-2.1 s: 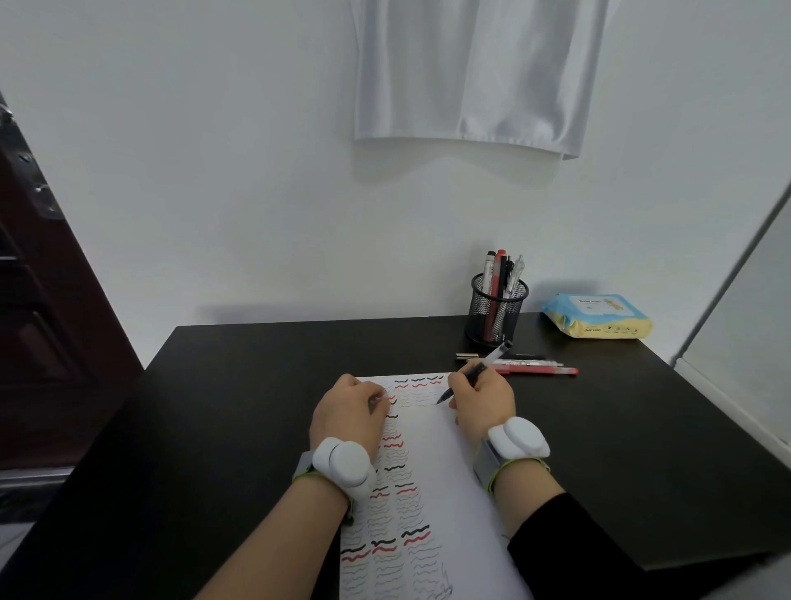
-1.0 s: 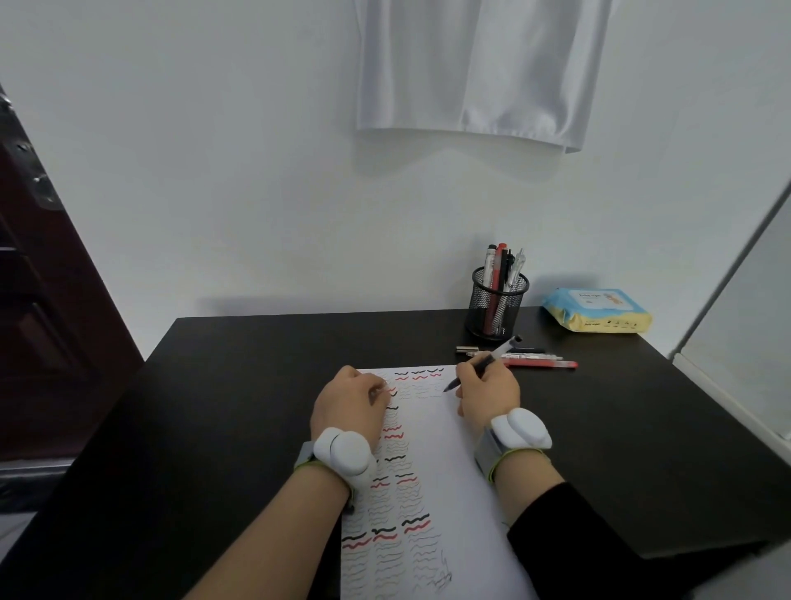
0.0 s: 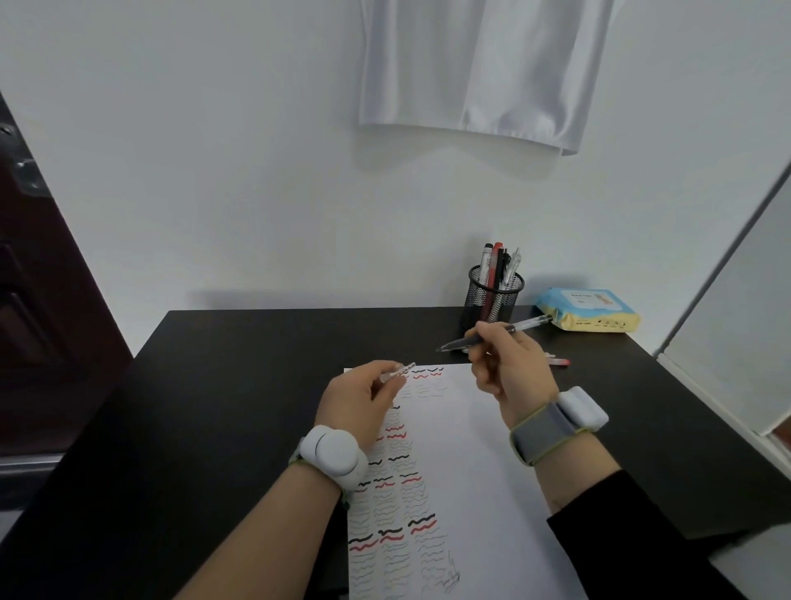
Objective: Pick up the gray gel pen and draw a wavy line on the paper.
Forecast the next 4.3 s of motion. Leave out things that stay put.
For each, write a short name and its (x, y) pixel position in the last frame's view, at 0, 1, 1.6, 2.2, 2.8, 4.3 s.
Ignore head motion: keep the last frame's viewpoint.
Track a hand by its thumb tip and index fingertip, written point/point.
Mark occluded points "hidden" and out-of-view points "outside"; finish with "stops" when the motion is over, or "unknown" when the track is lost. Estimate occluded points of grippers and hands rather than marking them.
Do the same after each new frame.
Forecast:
gray gel pen: (494, 333) (450, 351) (463, 354) (485, 359) (494, 362) (535, 249)
clear pen cap: (399, 371) (402, 375) (419, 371) (442, 374) (452, 372) (507, 277)
left hand: (399, 374)/(399, 358) (410, 381)/(409, 357) (417, 374)/(421, 374) (435, 374)/(443, 383) (446, 372)/(449, 376) (467, 398)/(439, 352)
right hand: (479, 323)/(469, 335) (439, 337)/(441, 346) (452, 339)/(454, 349) (466, 343)/(467, 358) (474, 347)/(475, 362) (543, 240)/(544, 232)

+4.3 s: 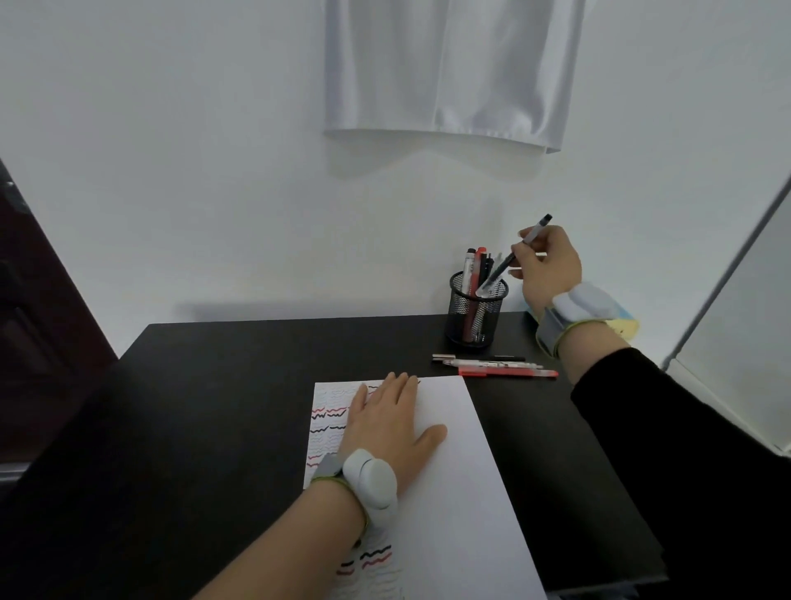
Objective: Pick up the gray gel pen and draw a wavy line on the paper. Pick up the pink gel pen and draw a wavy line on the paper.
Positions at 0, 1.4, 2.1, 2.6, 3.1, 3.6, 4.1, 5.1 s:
pink gel pen: (507, 372) (507, 372) (496, 372) (490, 379) (440, 387) (412, 393) (404, 374) (446, 329)
pink translucent pen cap: (472, 371) (472, 371) (471, 371) (464, 371) (419, 376) (368, 390) (370, 395) (335, 377)
left hand: (440, 415)/(414, 364) (440, 414)/(415, 367) (439, 414)/(413, 369) (435, 404)/(415, 363) (405, 387)/(415, 343) (369, 390)/(373, 378) (372, 398)/(370, 393) (334, 379)/(336, 383)
right hand: (523, 244)/(525, 235) (495, 289)/(498, 269) (500, 371)/(502, 365) (493, 378)/(497, 375) (447, 379)/(451, 383) (424, 351)/(400, 377) (396, 361)/(392, 367) (446, 311)/(443, 330)

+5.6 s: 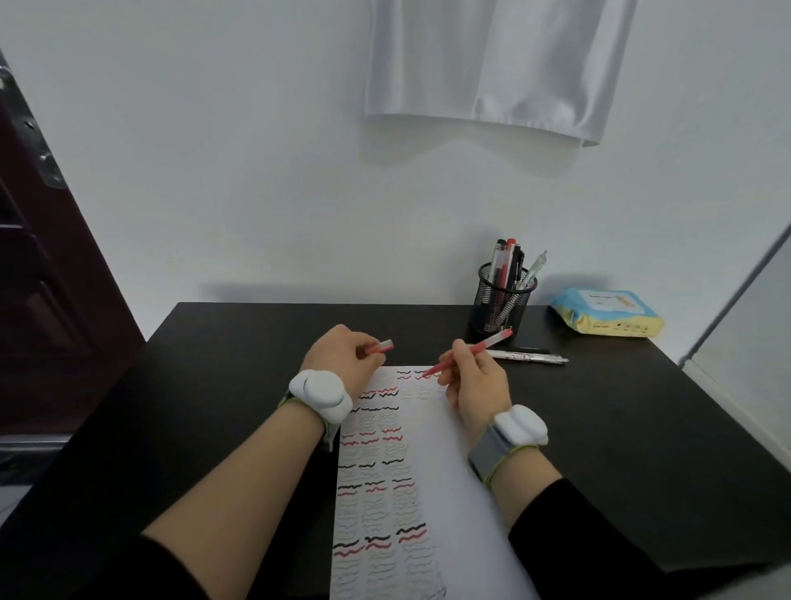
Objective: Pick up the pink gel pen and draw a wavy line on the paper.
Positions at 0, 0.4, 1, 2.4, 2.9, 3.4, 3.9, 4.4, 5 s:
pink gel pen: (468, 353) (471, 352) (467, 354) (438, 370) (442, 369) (446, 367) (472, 358) (461, 370) (462, 372)
left hand: (382, 347)/(382, 342) (379, 344)/(378, 335) (376, 354)/(366, 324) (389, 396)/(376, 360) stops
right hand: (458, 340)/(441, 360) (461, 340)/(444, 359) (456, 342)/(439, 361) (417, 379)/(417, 382) (420, 378)/(421, 382) (426, 378)/(426, 382) (449, 366)/(447, 371) (440, 381)/(440, 384) (441, 382)/(439, 386)

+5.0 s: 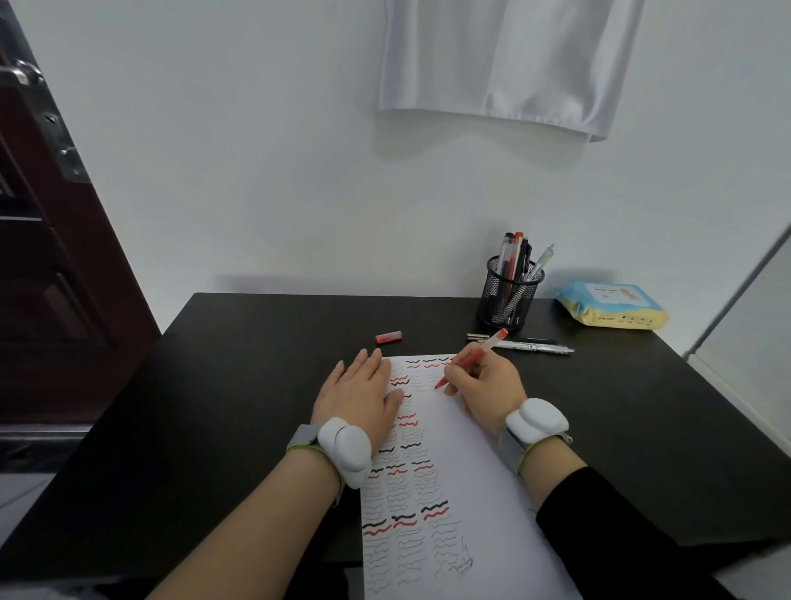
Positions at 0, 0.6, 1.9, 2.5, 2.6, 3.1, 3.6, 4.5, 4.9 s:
pink gel pen: (472, 359) (485, 356) (491, 355) (496, 354) (497, 353) (502, 351) (503, 350) (502, 350) (514, 347)
pink translucent pen cap: (388, 336) (388, 336) (388, 336) (388, 336) (388, 336) (388, 336) (391, 336) (396, 341) (411, 354)
left hand: (400, 381)/(389, 347) (400, 382)/(389, 347) (400, 382)/(388, 347) (400, 382)/(388, 347) (400, 383)/(389, 348) (393, 368)/(380, 342) (385, 336)/(376, 325) (399, 335)/(384, 345) (408, 350)/(399, 353)
right hand: (451, 368)/(450, 373) (468, 365)/(463, 369) (471, 363)/(470, 367) (479, 361)/(475, 366) (478, 359)/(473, 364) (479, 352)/(477, 355) (474, 352)/(476, 350) (484, 343)/(478, 351) (494, 338)/(496, 347)

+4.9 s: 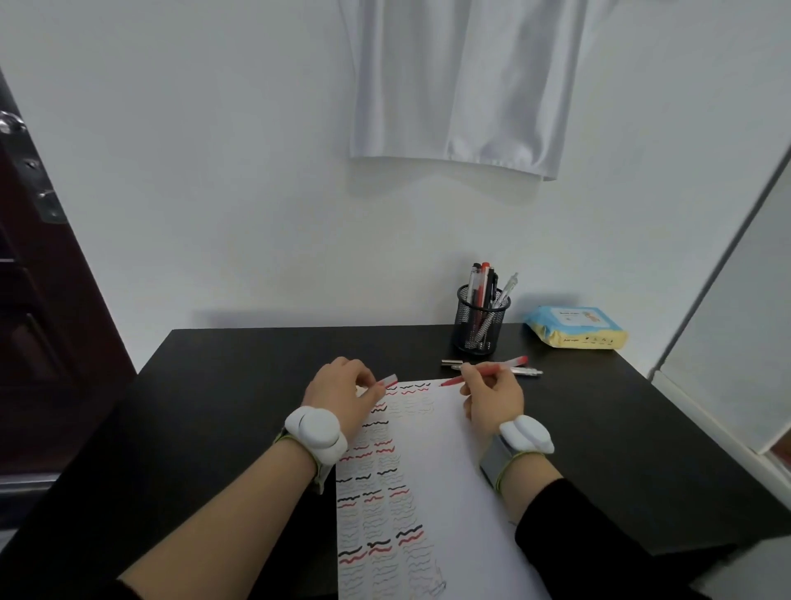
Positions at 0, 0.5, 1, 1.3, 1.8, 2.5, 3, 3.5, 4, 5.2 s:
pink gel pen: (484, 371) (484, 368) (480, 379) (479, 380) (481, 379) (463, 386) (467, 388) (466, 391) (483, 350) (501, 271)
pink translucent pen cap: (387, 382) (404, 391) (406, 398) (409, 401) (410, 402) (418, 405) (426, 408) (426, 412) (445, 374) hidden
left hand: (383, 379)/(375, 382) (396, 393)/(391, 390) (398, 403)/(393, 398) (400, 407)/(396, 400) (401, 408)/(397, 401) (410, 409)/(410, 401) (418, 407)/(427, 414) (415, 409)/(429, 428) (430, 376)/(444, 384) (455, 420)/(432, 378)
right hand: (465, 363)/(468, 372) (486, 348)/(474, 366) (479, 357)/(468, 373) (478, 359)/(470, 376) (480, 359)/(471, 374) (463, 366)/(451, 383) (467, 371)/(454, 386) (464, 374)/(454, 390) (480, 349)/(468, 351) (501, 266)/(520, 219)

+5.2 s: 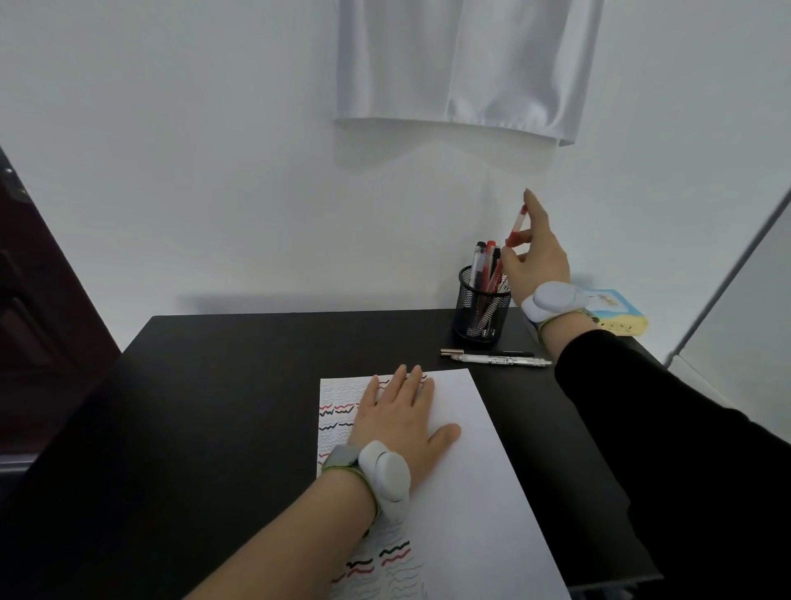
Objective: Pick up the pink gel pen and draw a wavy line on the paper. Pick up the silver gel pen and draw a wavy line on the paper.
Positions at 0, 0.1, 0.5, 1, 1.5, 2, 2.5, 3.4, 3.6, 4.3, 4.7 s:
pink gel pen: (508, 251) (500, 259) (485, 286) stops
silver-white gel pen: (501, 360) (501, 360) (501, 360) (501, 360) (506, 363) (511, 370) (519, 388) (418, 398) (408, 400) (434, 387) (416, 395)
left hand: (453, 419)/(429, 370) (453, 418)/(429, 369) (454, 419)/(431, 370) (453, 419)/(430, 369) (453, 418)/(430, 369) (443, 400)/(425, 361) (422, 376)/(401, 325) (400, 400)/(399, 412) (393, 402)/(391, 405) (364, 411)/(362, 375) (367, 418)/(361, 376)
right hand: (509, 246)/(532, 190) (499, 251)/(513, 205) (491, 259)/(492, 226) (505, 283)/(500, 274) (524, 351)/(542, 349) (528, 368)/(542, 371) (535, 314)/(534, 321) (474, 320)/(473, 323) (436, 337)/(425, 344) (417, 377)/(419, 377) (396, 397)/(398, 398)

